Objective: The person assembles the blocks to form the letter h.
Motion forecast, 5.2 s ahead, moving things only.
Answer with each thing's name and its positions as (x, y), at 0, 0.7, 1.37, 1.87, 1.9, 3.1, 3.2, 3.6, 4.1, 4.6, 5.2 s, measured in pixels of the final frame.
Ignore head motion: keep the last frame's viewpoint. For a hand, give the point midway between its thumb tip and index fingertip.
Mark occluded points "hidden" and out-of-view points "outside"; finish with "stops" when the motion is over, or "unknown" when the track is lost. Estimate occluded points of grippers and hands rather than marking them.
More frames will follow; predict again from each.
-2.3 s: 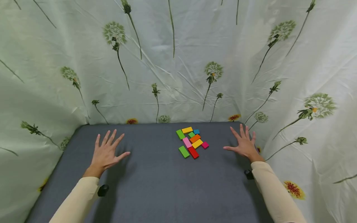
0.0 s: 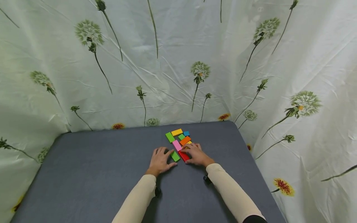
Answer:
green rectangular block: (175, 156) (175, 156) (175, 156) (175, 156) (175, 156) (144, 167) (141, 170) (138, 178) (132, 177) (120, 177) (119, 178)
left hand: (173, 158) (174, 157) (174, 158) (172, 157) (172, 157) (142, 169) (139, 173) (134, 180) (128, 179) (117, 180) (116, 180)

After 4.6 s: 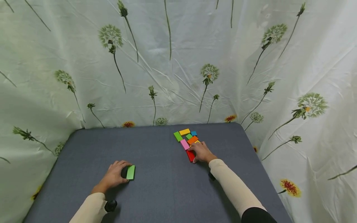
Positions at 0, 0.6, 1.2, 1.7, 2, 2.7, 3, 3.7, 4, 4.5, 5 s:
red rectangular block: (191, 156) (191, 156) (191, 156) (190, 155) (190, 156) (183, 155) (173, 154) (144, 152) (135, 156) (132, 158) (131, 159)
right hand: (189, 157) (189, 158) (189, 158) (189, 157) (188, 157) (183, 156) (172, 155) (141, 153) (132, 157) (130, 159) (129, 159)

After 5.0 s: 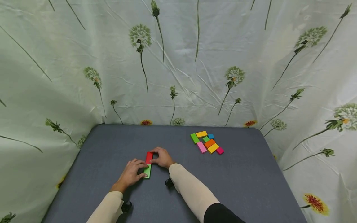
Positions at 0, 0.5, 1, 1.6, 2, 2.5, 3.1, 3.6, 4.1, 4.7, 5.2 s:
light pink rectangular block: (202, 147) (202, 147) (202, 147) (202, 147) (202, 147) (202, 148) (201, 149) (201, 149) (201, 149) (185, 145) (166, 143)
right hand: (147, 158) (147, 157) (175, 150) (198, 147) (198, 149) (199, 150) (199, 150) (199, 150) (199, 150) (184, 147) (164, 145)

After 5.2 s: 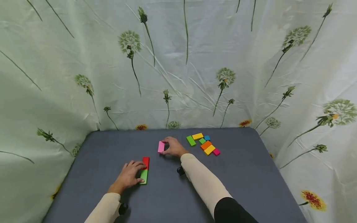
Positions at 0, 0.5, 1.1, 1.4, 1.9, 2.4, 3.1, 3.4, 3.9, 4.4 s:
light pink rectangular block: (161, 147) (149, 149) (147, 151) stops
right hand: (159, 148) (147, 150) (145, 151) (144, 152) (144, 152) (152, 148) (187, 141) stops

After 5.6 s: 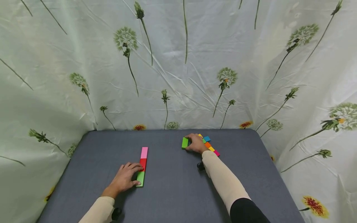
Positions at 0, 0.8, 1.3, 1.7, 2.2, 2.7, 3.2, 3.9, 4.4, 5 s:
green rectangular block: (185, 142) (155, 140) (148, 140) stops
right hand: (183, 144) (152, 141) (145, 142) (143, 142) (143, 142) (143, 142) (143, 142) (165, 142) (198, 149) (209, 153)

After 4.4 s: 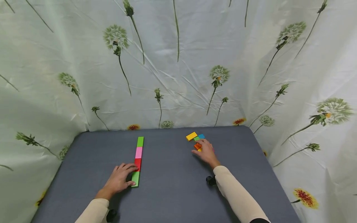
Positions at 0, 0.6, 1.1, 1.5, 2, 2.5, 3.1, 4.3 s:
yellow rectangular block: (200, 150) (200, 150) (203, 149) (203, 150) (197, 155) (181, 166) (171, 174) (170, 175)
right hand: (192, 147) (203, 151) (202, 150) (203, 151) (196, 156) (180, 167) (169, 176) (184, 157)

